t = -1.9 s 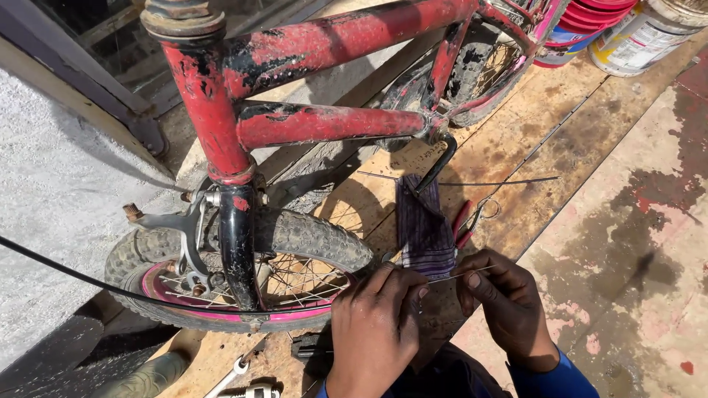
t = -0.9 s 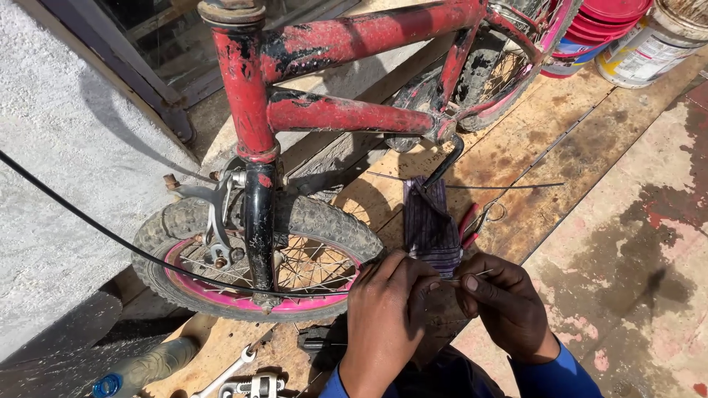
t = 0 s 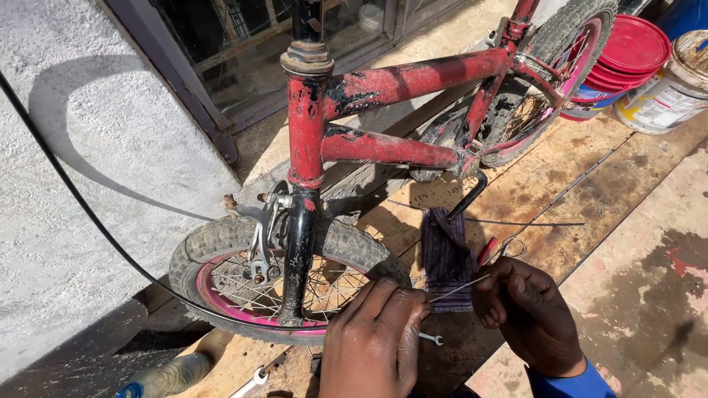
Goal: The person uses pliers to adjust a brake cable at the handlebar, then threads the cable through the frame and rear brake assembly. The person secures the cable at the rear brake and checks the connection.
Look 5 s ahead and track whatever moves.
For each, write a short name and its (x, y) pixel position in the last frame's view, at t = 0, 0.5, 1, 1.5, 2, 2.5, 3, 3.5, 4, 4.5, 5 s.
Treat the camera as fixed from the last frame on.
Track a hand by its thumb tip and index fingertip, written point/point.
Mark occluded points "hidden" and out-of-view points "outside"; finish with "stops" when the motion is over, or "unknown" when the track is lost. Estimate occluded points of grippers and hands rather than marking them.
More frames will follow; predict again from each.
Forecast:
black brake cable with steel inner wire: (149, 277) (121, 239) (240, 228) (197, 195) (39, 276) (65, 256) (81, 244) (90, 228) (105, 201) (101, 205) (65, 219)
left hand: (418, 310)/(425, 308) (401, 305)/(397, 301) (214, 268)/(226, 241) (168, 231)/(182, 204) (200, 164)/(233, 139) (223, 145)/(249, 129) (236, 146)/(261, 129) (253, 141)/(278, 121) (273, 127)/(303, 116) (307, 115)/(313, 131) (314, 117)/(310, 130)
right hand: (511, 281)/(491, 295) (500, 247)/(503, 268) (426, 211)/(407, 213) (422, 133)/(404, 121) (389, 120)/(377, 118) (385, 124)/(373, 120) (382, 124)/(371, 121) (396, 115)/(384, 120) (410, 106)/(402, 103) (416, 104)/(413, 112) (424, 101)/(419, 112)

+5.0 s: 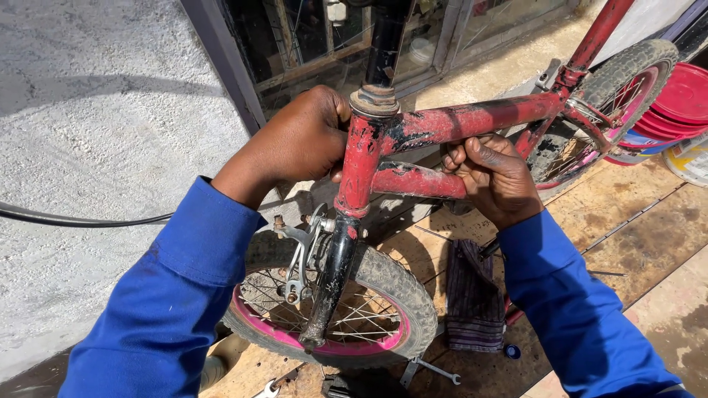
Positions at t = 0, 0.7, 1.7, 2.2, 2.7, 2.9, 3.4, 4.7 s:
black brake cable with steel inner wire: (127, 223) (131, 215) (140, 210) (269, 189) (154, 205) (167, 192) (131, 213) (153, 202)
left hand: (365, 150)/(360, 162) (382, 138)/(378, 146) (390, 126)/(377, 123) (361, 156)/(367, 175) (337, 159)/(352, 169) (327, 151)/(357, 166) (330, 162)/(337, 169) (331, 158)/(325, 171)
right hand: (468, 138)/(462, 148) (476, 140)/(476, 154) (481, 139)/(494, 149) (481, 137)/(492, 147) (485, 137)/(495, 147) (486, 134)/(498, 148) (490, 139)/(502, 159) (493, 134)/(499, 149)

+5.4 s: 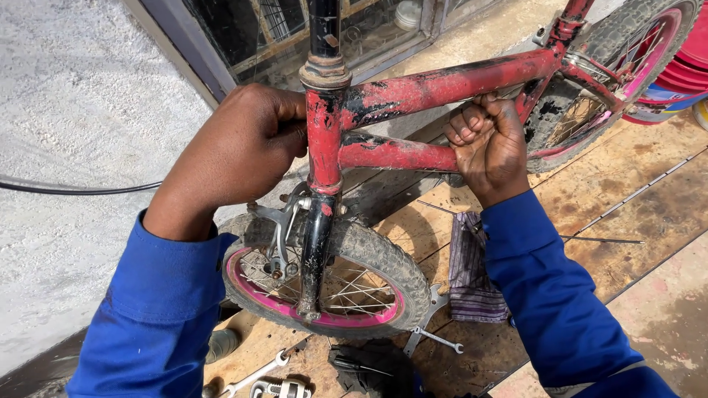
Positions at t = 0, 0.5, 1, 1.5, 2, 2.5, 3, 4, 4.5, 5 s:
black brake cable with steel inner wire: (122, 190) (140, 187) (165, 198) (173, 191) (219, 175) (279, 161) (334, 149) hidden hidden hidden
left hand: (301, 137)/(299, 150) (305, 133)/(317, 142) (310, 144)/(334, 124) (304, 144)/(330, 136) (301, 148)/(330, 129) (491, 123)/(471, 114) (463, 101)/(473, 103) (507, 86)/(502, 95) (494, 85)/(492, 93) (500, 87)/(494, 92)
right hand: (483, 101)/(486, 114) (487, 96)/(491, 107) (489, 94)/(495, 109) (489, 96)/(497, 107) (511, 89)/(522, 101) (522, 86)/(530, 95) (522, 85)/(528, 92) (513, 83)/(515, 96) (505, 86)/(501, 81) (514, 80)/(503, 88)

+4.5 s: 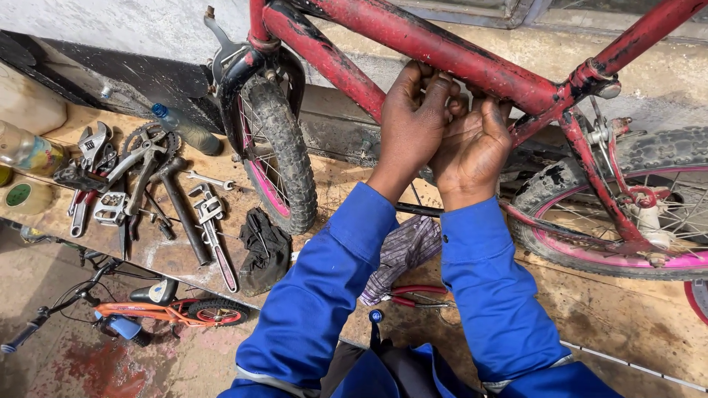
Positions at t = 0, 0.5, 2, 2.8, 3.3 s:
left hand: (447, 75)/(444, 83) (453, 83)/(443, 82) (460, 88)/(456, 93) (445, 140)/(444, 131) (437, 173)/(445, 173)
right hand: (487, 101)/(486, 93) (490, 97)/(475, 97) (563, 139)/(600, 134) (556, 206)/(573, 199) (562, 247)/(567, 230)

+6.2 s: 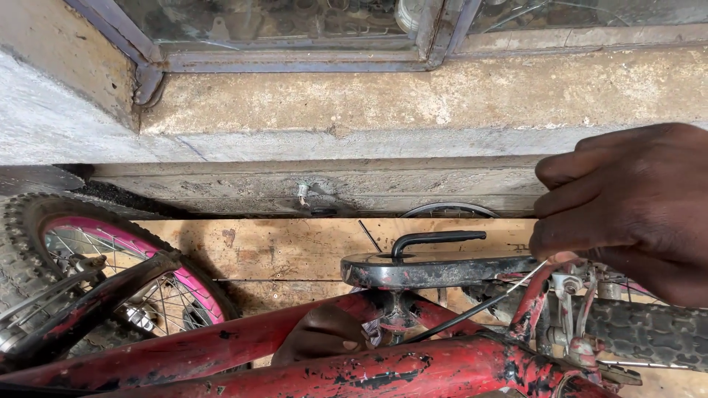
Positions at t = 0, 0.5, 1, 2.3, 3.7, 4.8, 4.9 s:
black brake cable with steel inner wire: (459, 318) (487, 315) (534, 354) outside hidden hidden hidden
right hand: (567, 248)/(548, 267) (629, 250)/(613, 273) outside/(687, 308) (661, 384)/(607, 381) (586, 328)/(568, 361) (611, 352)/(584, 363) (597, 330)/(577, 358)

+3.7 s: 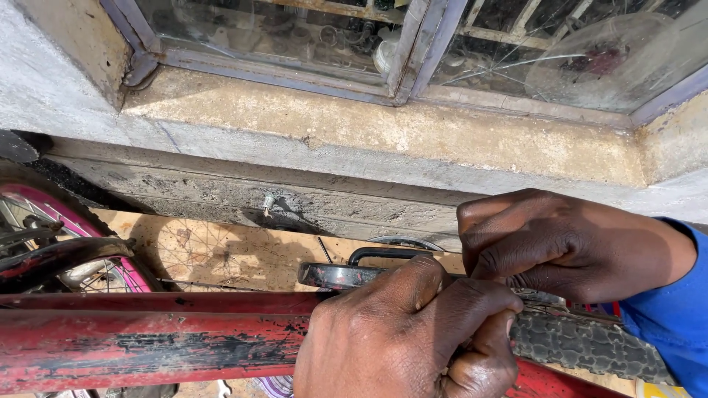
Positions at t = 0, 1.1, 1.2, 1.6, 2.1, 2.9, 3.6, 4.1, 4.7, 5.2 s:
black brake cable with steel inner wire: hidden hidden hidden hidden hidden (521, 299) (517, 298) (506, 285) outside (489, 260)
left hand: (478, 313)/(509, 298) (471, 342)/(496, 323) (472, 340)/(497, 318) (466, 329)/(499, 311) (493, 317)/(503, 300) (532, 314)/(518, 285) (517, 329)/(512, 310) (510, 315)/(510, 307) (499, 312)/(528, 288) (479, 285)/(483, 273)
right hand: (494, 279)/(481, 308) (505, 285)/(493, 315) (501, 281)/(489, 314) (500, 271)/(486, 311) (508, 278)/(492, 283) (515, 304)/(489, 302) (502, 295)/(502, 291) (501, 277)/(500, 277) (484, 262)/(480, 259) (500, 283)/(505, 271)

